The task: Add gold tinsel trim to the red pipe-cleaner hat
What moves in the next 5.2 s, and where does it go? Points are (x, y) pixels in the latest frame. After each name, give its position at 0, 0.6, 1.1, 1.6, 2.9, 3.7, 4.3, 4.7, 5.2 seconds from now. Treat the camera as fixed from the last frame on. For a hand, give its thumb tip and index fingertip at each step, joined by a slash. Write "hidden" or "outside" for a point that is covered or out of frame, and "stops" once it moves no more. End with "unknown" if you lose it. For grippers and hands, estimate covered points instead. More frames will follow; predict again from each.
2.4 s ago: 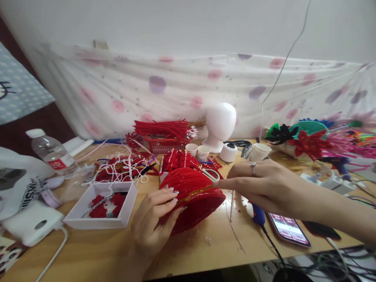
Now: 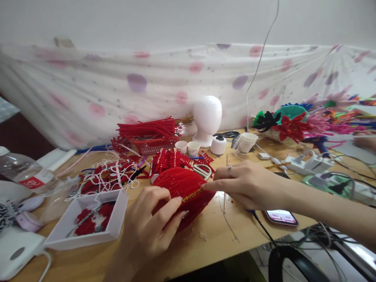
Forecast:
red pipe-cleaner hat: (182, 196) (183, 197) (184, 198) (183, 200) (180, 201) (171, 202) (168, 196) (170, 195) (173, 195)
gold tinsel strip: (192, 195) (195, 196) (197, 196) (194, 195) (186, 192) (179, 193) (183, 195) stops
left hand: (176, 205)/(181, 199) (177, 209)/(184, 204) (178, 209)/(182, 204) (173, 210)/(177, 205) (166, 209)/(169, 204) (160, 211)/(162, 205) (159, 215)/(162, 208) (155, 217)/(158, 209) (156, 211)/(159, 204)
right hand: (225, 183)/(203, 189) (226, 187)/(207, 193) (220, 187)/(211, 188) (225, 179)/(212, 187) (218, 187)/(202, 190) (203, 191)/(197, 189) (203, 189)/(199, 183) stops

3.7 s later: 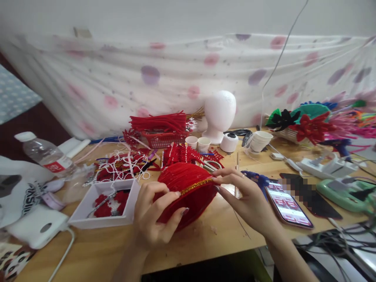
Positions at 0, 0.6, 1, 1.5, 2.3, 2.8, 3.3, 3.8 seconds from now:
red pipe-cleaner hat: (187, 193) (183, 188) (184, 187) (187, 187) (189, 187) stops
left hand: (177, 201)/(181, 195) (176, 204)/(179, 198) (172, 206)/(176, 199) (173, 200)/(177, 194) (173, 202)/(179, 193) (177, 202)/(181, 192) (194, 206)/(177, 184) (185, 199)/(185, 188)
right hand: (218, 185)/(213, 183) (216, 184)/(214, 177) (219, 184)/(215, 176) (218, 185)/(215, 175) (220, 186)/(216, 176) (220, 186)/(215, 176) (221, 187)/(216, 177) (222, 187)/(218, 176)

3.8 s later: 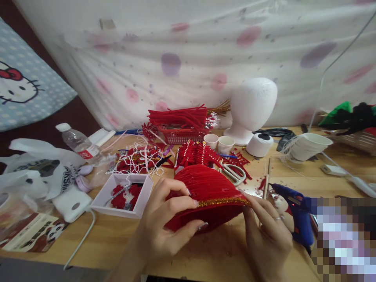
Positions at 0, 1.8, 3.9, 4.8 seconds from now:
red pipe-cleaner hat: (204, 198) (206, 209) hidden hidden
gold tinsel strip: (219, 201) (208, 199) hidden hidden
left hand: (196, 216)/(197, 205) (110, 179)/(111, 181) (192, 194)/(175, 216) (202, 194)/(202, 190)
right hand: (245, 204)/(242, 192) (244, 217)/(242, 204) unknown

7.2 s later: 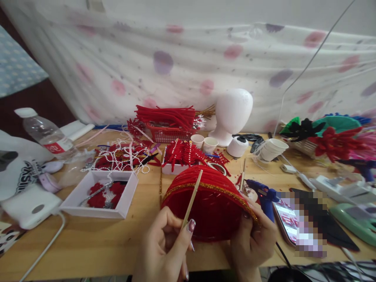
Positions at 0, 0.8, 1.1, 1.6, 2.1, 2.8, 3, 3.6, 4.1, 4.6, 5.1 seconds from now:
gold tinsel strip: (213, 188) (212, 186) (211, 187) (210, 188) (211, 192) (213, 196) (209, 192) (216, 193) (215, 199) (210, 191) (207, 191)
wooden stick: (190, 208) (142, 164) (187, 179) (194, 183) (197, 186) (195, 194) (169, 171) (196, 119) (208, 126) (173, 150) (103, 158)
left hand: (195, 218)/(183, 238) (131, 183)/(136, 174) (166, 181)/(177, 183) (173, 183)/(186, 185) (172, 187)/(185, 188) (166, 203)/(186, 194) (158, 187)/(167, 186) (202, 132)/(206, 134) (213, 143)/(215, 144) (177, 148)/(172, 145) (109, 151)/(113, 157)

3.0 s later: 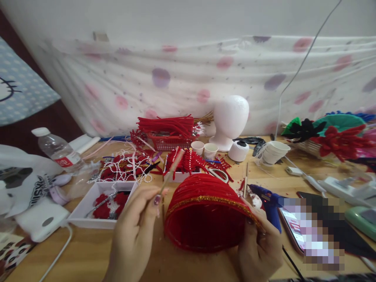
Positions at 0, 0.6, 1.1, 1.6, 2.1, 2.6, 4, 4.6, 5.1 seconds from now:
red pipe-cleaner hat: (207, 213) (211, 214) (210, 214) (208, 213) (206, 213) (207, 214) (204, 222) (205, 221) (208, 220)
gold tinsel strip: (210, 199) (217, 200) (216, 206) (211, 198) (208, 198) (210, 197) (201, 199) (203, 211) (210, 211)
wooden stick: (166, 180) (183, 134) (193, 140) (166, 161) (107, 171) (147, 177) hidden hidden hidden
left hand: (157, 196)/(166, 195) (191, 144)/(194, 146) (201, 153)/(203, 154) (172, 158)/(168, 156) (112, 164)/(115, 169) (150, 182)/(144, 185) (192, 210)/(172, 176) (177, 209)/(177, 185) (194, 223)/(202, 209)
right hand: (247, 220)/(247, 211) (244, 221)/(247, 209) (245, 221)/(246, 211) (245, 220)/(246, 210) (244, 220)/(244, 209) (244, 220)/(244, 208) (232, 214)/(225, 198) (240, 207)/(229, 207) (240, 210)/(229, 210)

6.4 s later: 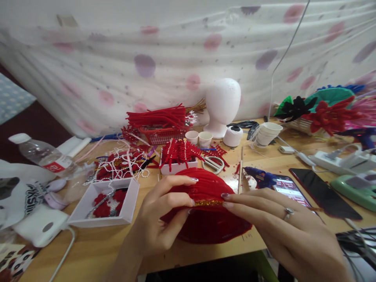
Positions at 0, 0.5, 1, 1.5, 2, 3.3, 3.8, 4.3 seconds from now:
red pipe-cleaner hat: (204, 206) (205, 205) (207, 205) (206, 207) (201, 194) (203, 194) (203, 194) (199, 192)
gold tinsel strip: (207, 203) (210, 202) (210, 199) (204, 184) (202, 155) (211, 158) (211, 158) (205, 158)
left hand: (182, 203)/(194, 206) (186, 207)/(196, 206) (185, 205)/(190, 203) (154, 187)/(135, 204) (157, 197)/(152, 184) (174, 271)/(175, 248) unknown
right hand: (255, 209)/(227, 209) (255, 208)/(228, 206) (258, 205)/(231, 201) (255, 195)/(231, 188) (234, 187)/(225, 166) outside/(156, 268) outside/(241, 268) (238, 167)/(230, 164)

